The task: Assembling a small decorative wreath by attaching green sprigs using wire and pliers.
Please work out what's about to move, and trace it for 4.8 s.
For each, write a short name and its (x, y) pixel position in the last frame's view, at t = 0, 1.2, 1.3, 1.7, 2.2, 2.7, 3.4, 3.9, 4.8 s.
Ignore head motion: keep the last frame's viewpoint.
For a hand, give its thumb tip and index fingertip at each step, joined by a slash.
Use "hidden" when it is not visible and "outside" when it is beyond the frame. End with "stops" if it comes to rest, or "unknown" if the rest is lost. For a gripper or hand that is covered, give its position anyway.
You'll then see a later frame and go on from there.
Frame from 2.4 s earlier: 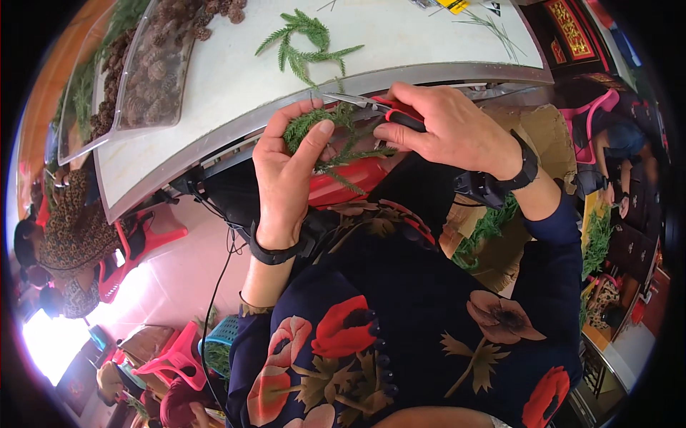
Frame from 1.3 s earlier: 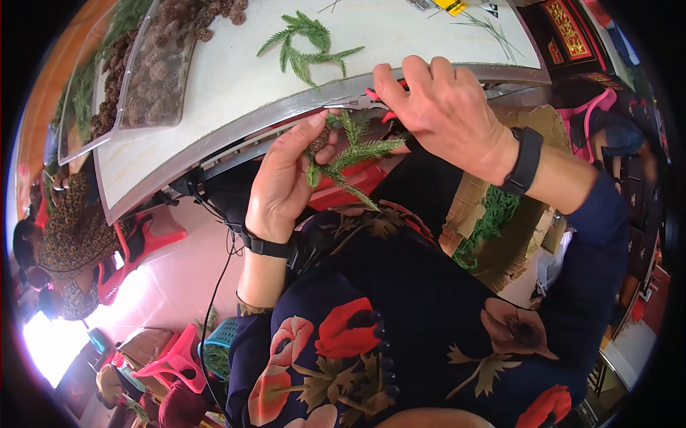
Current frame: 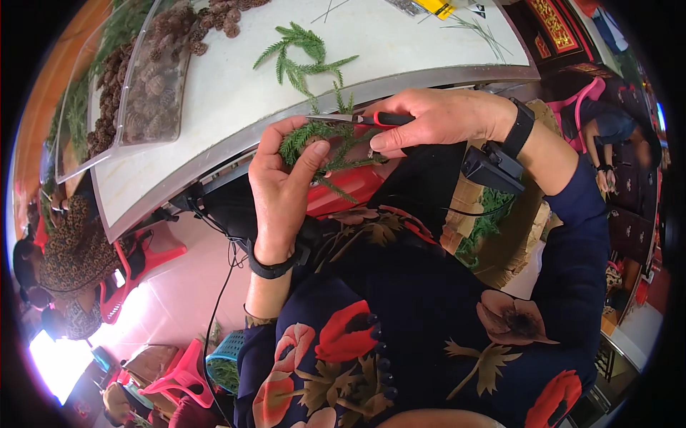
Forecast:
green sprig wreath with pine cone: (325, 148) (330, 161) (327, 163) (319, 165) (328, 124) hidden hidden hidden hidden
red-handled needle-nose pliers: (367, 119) (359, 127) (359, 128) (357, 133) (380, 103) (509, 3) (426, 51) (425, 48) (421, 42)
left hand: (322, 144)/(307, 123) (313, 150)/(315, 130) (312, 151)/(313, 128) (310, 151)/(304, 120) (294, 143)/(277, 113) (252, 99)/(243, 111) (244, 95)/(235, 111) (244, 86)/(233, 102) (261, 63)/(245, 63)
right hand: (373, 147)/(363, 142) (371, 154)/(380, 130) (371, 155)/(382, 134) (366, 156)/(382, 136) (378, 124)/(390, 98) outside (425, 55)/(437, 37) (413, 39)/(429, 27) (415, 57)/(429, 33)

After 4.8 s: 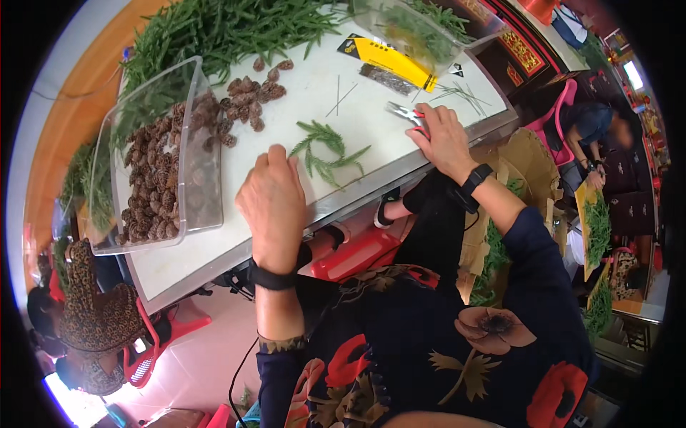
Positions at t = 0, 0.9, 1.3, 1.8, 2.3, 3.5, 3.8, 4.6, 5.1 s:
small brown pine cone: hidden hidden hidden hidden (237, 107) (311, 193) (313, 194) (324, 209) (321, 220)
short thin wire: (342, 100) (346, 84) (337, 68) (369, 97) (375, 108) (337, 192) (339, 191) (319, 205) (316, 217)
left hand: (293, 161)/(280, 162) (330, 98)/(324, 96) (320, 91)/(317, 86) (348, 102)/(346, 102) (250, 119)/(253, 118) (317, 202)/(300, 179) (315, 204)/(304, 181) (299, 210)/(312, 191) (291, 220)/(312, 203)
right hand: (413, 133)/(421, 108) (402, 129)/(413, 102) (403, 131)/(414, 103) (382, 114)/(379, 90) (391, 116)/(388, 113) (355, 191)/(350, 183) (357, 190)/(351, 183) (351, 209)/(350, 204) (351, 207)/(350, 203)

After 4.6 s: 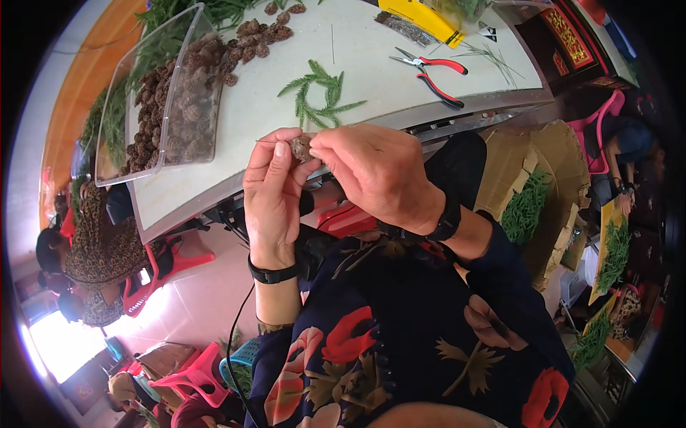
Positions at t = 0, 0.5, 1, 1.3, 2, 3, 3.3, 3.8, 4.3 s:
small brown pine cone: (302, 148) (296, 159) (312, 166) (316, 166) (333, 182) (331, 176) (329, 173) (333, 178) (326, 144)
short thin wire: (287, 140) (279, 153) (292, 158) (296, 158) (319, 161) (331, 147) (329, 160) hidden hidden
left hand: (274, 145)/(292, 128) (262, 155)/(288, 140) (287, 161)/(308, 148) (287, 165)/(308, 149) (322, 170)/(342, 169) (325, 164)/(346, 167) (323, 168)/(338, 171) (328, 176)/(343, 180) (333, 148)/(333, 146)
right hand: (328, 150)/(324, 143) (327, 148)/(324, 142) (334, 143)/(332, 140) (334, 146)/(333, 142) (327, 161)/(326, 157) (335, 157)/(333, 161) (348, 159)/(337, 154) (360, 172)/(337, 168) (352, 138)/(336, 127)

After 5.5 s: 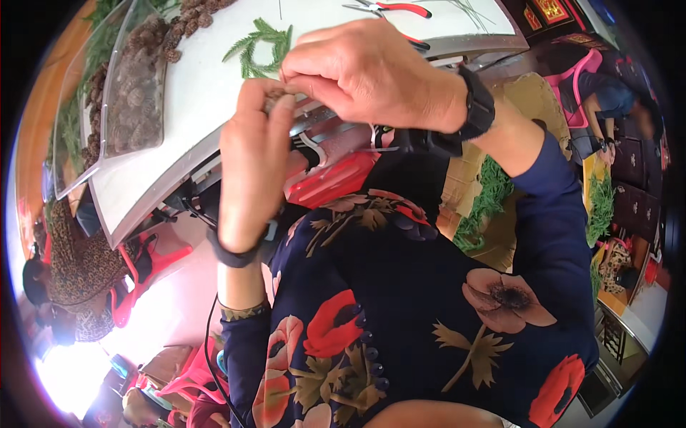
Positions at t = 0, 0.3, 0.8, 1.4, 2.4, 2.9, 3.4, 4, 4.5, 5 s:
small green sprig wreath: (264, 52) (264, 52) (264, 52) (264, 52) (264, 52) (271, 59) (237, 44) (201, 48) (201, 59) (229, 85)
small brown pine cone: (277, 100) (269, 110) hidden hidden (350, 37) (346, 45) (348, 51) (225, 86) (228, 105) (247, 87)
short thin wire: hidden hidden hidden hidden (357, 19) (347, 26) (349, 33) (205, 87) (209, 108) (233, 60)
left hand: (288, 97)/(287, 94) (281, 102)/(281, 104) (282, 75)/(271, 90) (346, 255)/(349, 240) (326, 264)/(329, 253) (250, 39)/(246, 39) (219, 44)/(214, 39) (195, 75)/(179, 59) (183, 82)/(184, 65) (210, 85)/(206, 73)
right hand: (300, 89)/(286, 78) (301, 80)/(302, 77) (282, 60)/(272, 71) (360, 6)/(352, 12) (362, 23)/(355, 23) (356, 32)/(350, 34) (358, 37)/(352, 37) (243, 64)/(236, 58) (235, 93)/(227, 82) (246, 60)/(246, 59)

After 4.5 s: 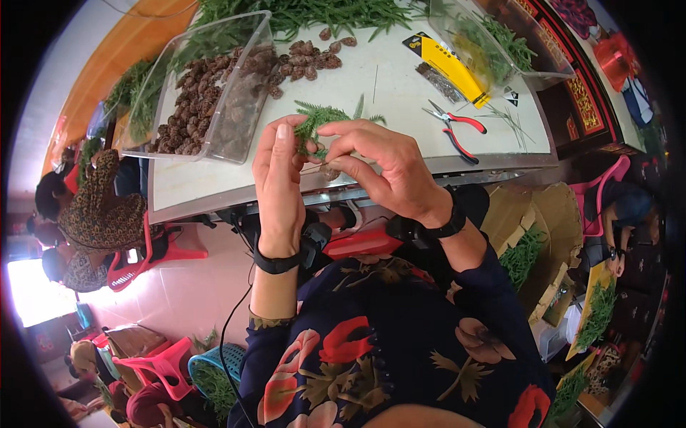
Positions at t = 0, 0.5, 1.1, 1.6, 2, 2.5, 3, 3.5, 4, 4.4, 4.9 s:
small green sprig wreath: (324, 127) (330, 151) (349, 142) (351, 152) (351, 153) (349, 162) (347, 169) (347, 189) (354, 218) stops
small brown pine cone: (330, 170) (346, 161) (357, 165) (356, 163) (357, 163) (348, 174) (356, 178) (354, 194) (349, 217) stops
short thin wire: (315, 166) (342, 136) hidden hidden hidden hidden (353, 172) (342, 161) (347, 185) hidden hidden
left hand: (298, 133)/(300, 117) (313, 142)/(312, 129) (335, 144)/(337, 135) (319, 145)/(330, 137) (327, 151)/(338, 149) (324, 157)/(333, 152) (340, 165)/(342, 162) (341, 176)/(342, 176) (346, 186)/(352, 186) (349, 194)/(355, 190) (355, 194)/(356, 188)
right hand: (337, 163)/(335, 153) (352, 141)/(351, 139) (363, 143)/(365, 140) (350, 165)/(360, 151) (349, 164)/(366, 149) (348, 183)/(361, 163) (354, 184)/(370, 171) (356, 159)/(353, 158) (362, 181)/(359, 175) (365, 190)/(364, 185) (372, 184)/(369, 181)

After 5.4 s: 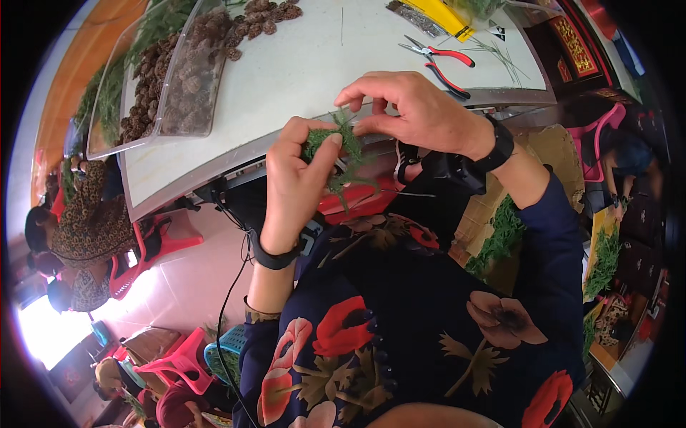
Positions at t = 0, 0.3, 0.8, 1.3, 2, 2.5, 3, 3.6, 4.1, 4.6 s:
red-handled needle-nose pliers: (431, 53) (431, 53) (431, 53) (433, 53) (396, 77) (326, 137) (328, 131) (324, 131) (337, 130) (327, 125)
small green sprig wreath: (336, 158) (337, 168) (334, 149) (316, 163) (302, 186) (296, 206) (292, 176) (297, 211) (293, 186) (285, 202)
small brown pine cone: (327, 161) (328, 159) hidden hidden (286, 175) (278, 191) (278, 172) (277, 197) (278, 183) (266, 184)
short thin wire: hidden hidden hidden hidden (293, 137) (272, 155) (282, 128) (287, 133) (291, 138) (277, 147)
left hand: (331, 139)/(327, 131) (329, 140)/(338, 139) (339, 149)/(337, 140) (309, 131)/(310, 132) (283, 142)/(294, 144) (278, 156)/(290, 162) (273, 137)/(282, 139) (285, 163)/(297, 166) (280, 146)/(284, 146) (267, 158)/(282, 157)
right hand: (362, 121)/(349, 108) (359, 131)/(341, 120) (354, 141)/(356, 131) (443, 71)/(450, 41) (407, 90)/(398, 70) (371, 141)/(326, 125) (373, 140)/(349, 123) (339, 133)/(311, 113) (371, 144)/(352, 123) (346, 125)/(317, 102)

